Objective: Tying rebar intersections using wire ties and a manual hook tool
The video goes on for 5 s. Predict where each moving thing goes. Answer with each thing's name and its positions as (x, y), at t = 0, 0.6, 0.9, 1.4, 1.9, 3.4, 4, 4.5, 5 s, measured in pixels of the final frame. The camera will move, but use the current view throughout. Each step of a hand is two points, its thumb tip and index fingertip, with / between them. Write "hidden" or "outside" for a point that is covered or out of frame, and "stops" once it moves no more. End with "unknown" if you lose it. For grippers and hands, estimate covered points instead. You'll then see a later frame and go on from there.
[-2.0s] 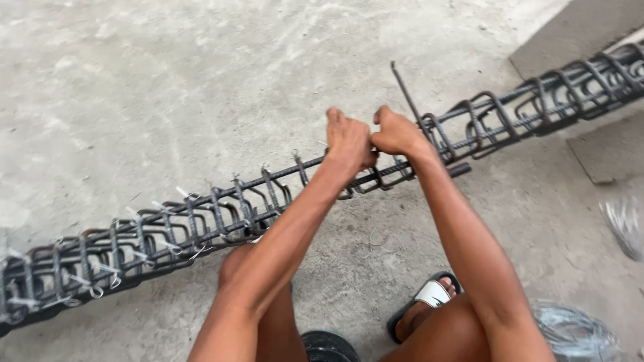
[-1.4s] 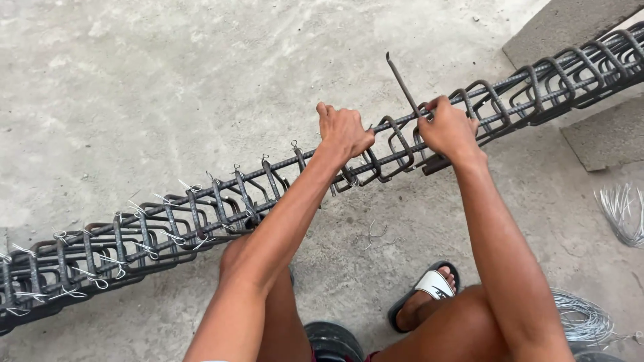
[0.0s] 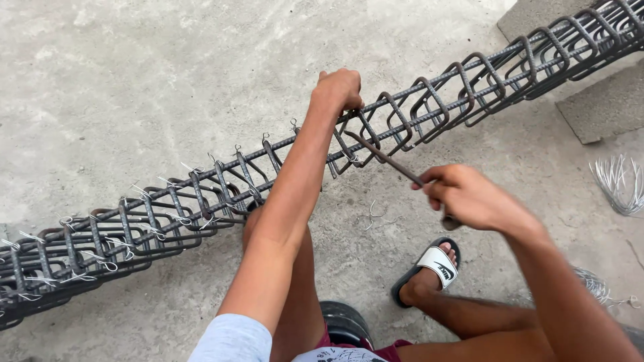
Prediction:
T-handle steel hook tool: (404, 173) (390, 159) (395, 162) (421, 159) (408, 161) (402, 169) (417, 166) (416, 165) (414, 159)
left hand: (353, 107)/(350, 106) (362, 107)/(357, 102) (364, 107)/(361, 102) (353, 108)/(361, 107) (356, 110)/(363, 110) (361, 99)/(368, 94) (358, 100)/(361, 95) (352, 101)/(358, 100) (363, 106)/(362, 108)
right hand: (431, 188)/(419, 197) (408, 174)/(398, 178) (407, 190)/(405, 182) (471, 189)/(459, 166) (441, 185)/(440, 159) (438, 212)/(407, 171) (436, 203)/(432, 168) (441, 194)/(427, 177) (442, 205)/(431, 163)

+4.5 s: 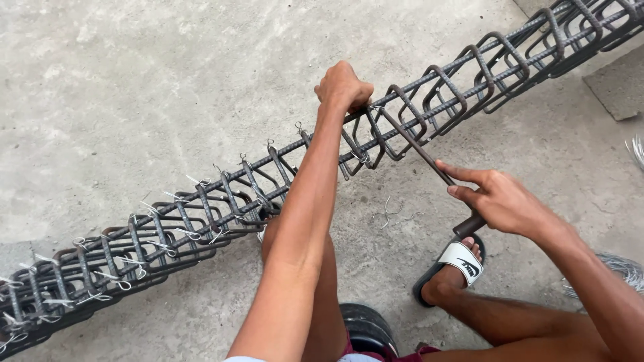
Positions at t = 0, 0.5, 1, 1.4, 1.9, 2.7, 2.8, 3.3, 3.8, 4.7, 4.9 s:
T-handle steel hook tool: (427, 158) (424, 151) (422, 151) (424, 156) (431, 156) (430, 151) (430, 153) (434, 147) stops
left hand: (355, 95)/(361, 93) (366, 99)/(365, 101) (372, 93)/(366, 96) (363, 95)/(368, 94) (364, 94)/(373, 96) (364, 95)/(369, 101) (379, 96)/(370, 100) (373, 93)/(370, 95) (389, 95)/(369, 95) (379, 91)/(368, 91) (378, 91)/(368, 92)
right hand: (455, 189)/(439, 171) (457, 199)/(442, 155) (431, 210)/(441, 159) (445, 215)/(440, 162) (459, 199)/(444, 162) (458, 188)/(443, 155) (457, 189)/(442, 156) (466, 184)/(449, 150) (457, 184)/(447, 150) (467, 194)/(453, 151) (459, 210)/(455, 148)

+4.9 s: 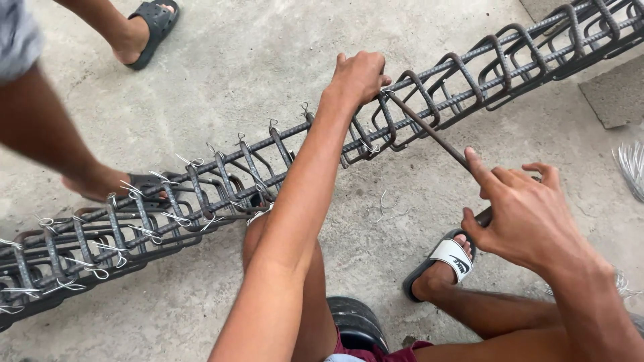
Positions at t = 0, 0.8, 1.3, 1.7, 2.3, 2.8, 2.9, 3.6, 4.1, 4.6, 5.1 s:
T-handle steel hook tool: (447, 146) (446, 144) (446, 89) (415, 68) (421, 58) (422, 66) stops
silver wire tie: (385, 92) (382, 87) hidden hidden hidden (366, 80) (367, 77) (364, 74) (359, 78) (357, 79) (354, 79)
left hand: (389, 84)/(378, 84) (389, 76)/(380, 83) (405, 75)/(371, 86) (375, 88)/(366, 81) (369, 73)/(366, 64) (362, 75)/(363, 79) (362, 76)/(364, 74) (363, 63)/(355, 68) (360, 66)/(351, 72) (361, 67)/(352, 72) (363, 61)/(353, 69)
right hand: (468, 215)/(469, 150) (466, 203)/(472, 162) (441, 164)/(467, 117) (406, 120)/(427, 81) (406, 97)/(434, 66) (415, 106)/(435, 78) (413, 113)/(436, 78) (363, 94)/(372, 72) (360, 87)/(366, 75) (365, 80)/(363, 81) (379, 82)/(361, 74)

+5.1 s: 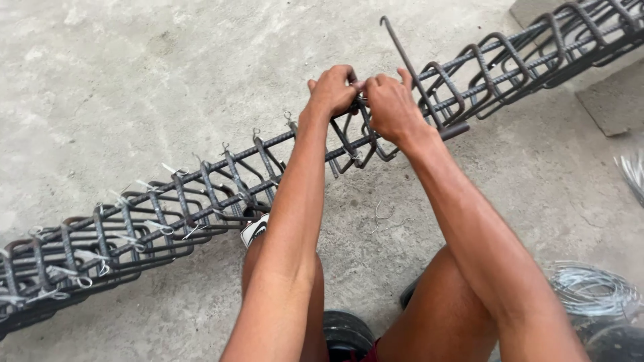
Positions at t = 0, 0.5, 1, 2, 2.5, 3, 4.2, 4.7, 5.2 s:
T-handle steel hook tool: (418, 83) (418, 83) (418, 83) (418, 83) (427, 78) (376, 154) (389, 140) (388, 138) (441, 102)
silver wire tie: (360, 97) (373, 97) (366, 102) (363, 101) stops
left hand: (369, 79)/(359, 87) (366, 80)/(355, 92) (356, 107)/(365, 95) (359, 95)/(375, 77) (385, 178)/(376, 181) (395, 277)/(392, 279) (391, 166)/(368, 133) (395, 172)/(374, 132) (393, 241)/(394, 242)
right hand: (384, 100)/(367, 92) (418, 90)/(428, 73) (514, 143)/(521, 129) (502, 190)/(514, 174) (439, 119)/(441, 101) (390, 200)/(393, 176) (407, 177)/(402, 156) (406, 177)/(401, 157) (462, 133)/(458, 110)

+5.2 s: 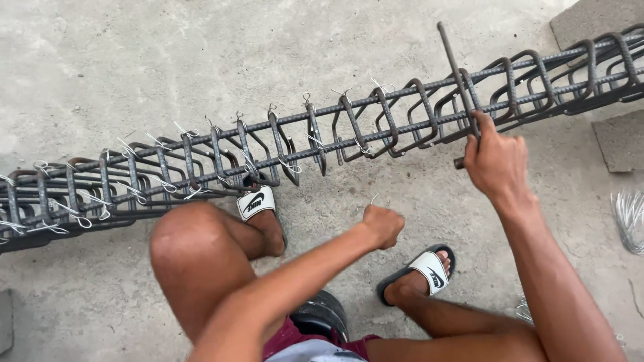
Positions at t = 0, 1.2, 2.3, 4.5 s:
T-handle steel hook tool: (464, 99) (362, 156) (446, 120) (429, 118)
left hand: (386, 230)/(386, 232) (369, 238)/(368, 238) (372, 232)/(374, 230) (387, 230)/(372, 239)
right hand: (479, 135)/(480, 110) (371, 202)/(371, 177) (456, 160)/(455, 136) unknown

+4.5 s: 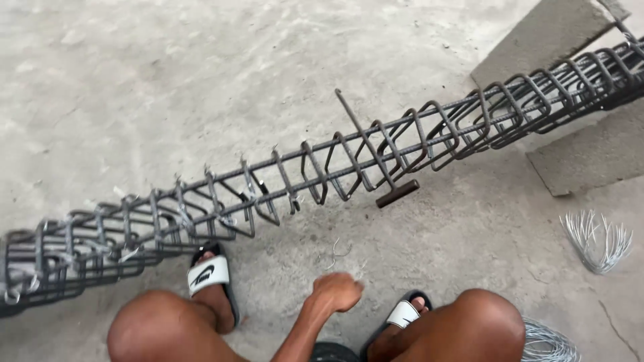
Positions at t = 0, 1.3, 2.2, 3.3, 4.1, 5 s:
silver wire tie: (360, 276) (410, 297) (392, 302) (421, 248) (391, 287) (394, 281)
left hand: (355, 286)/(343, 297) (401, 297)/(394, 320) (377, 307)/(375, 323) (385, 246)/(387, 230) (387, 268)/(362, 294) (395, 277)/(366, 302)

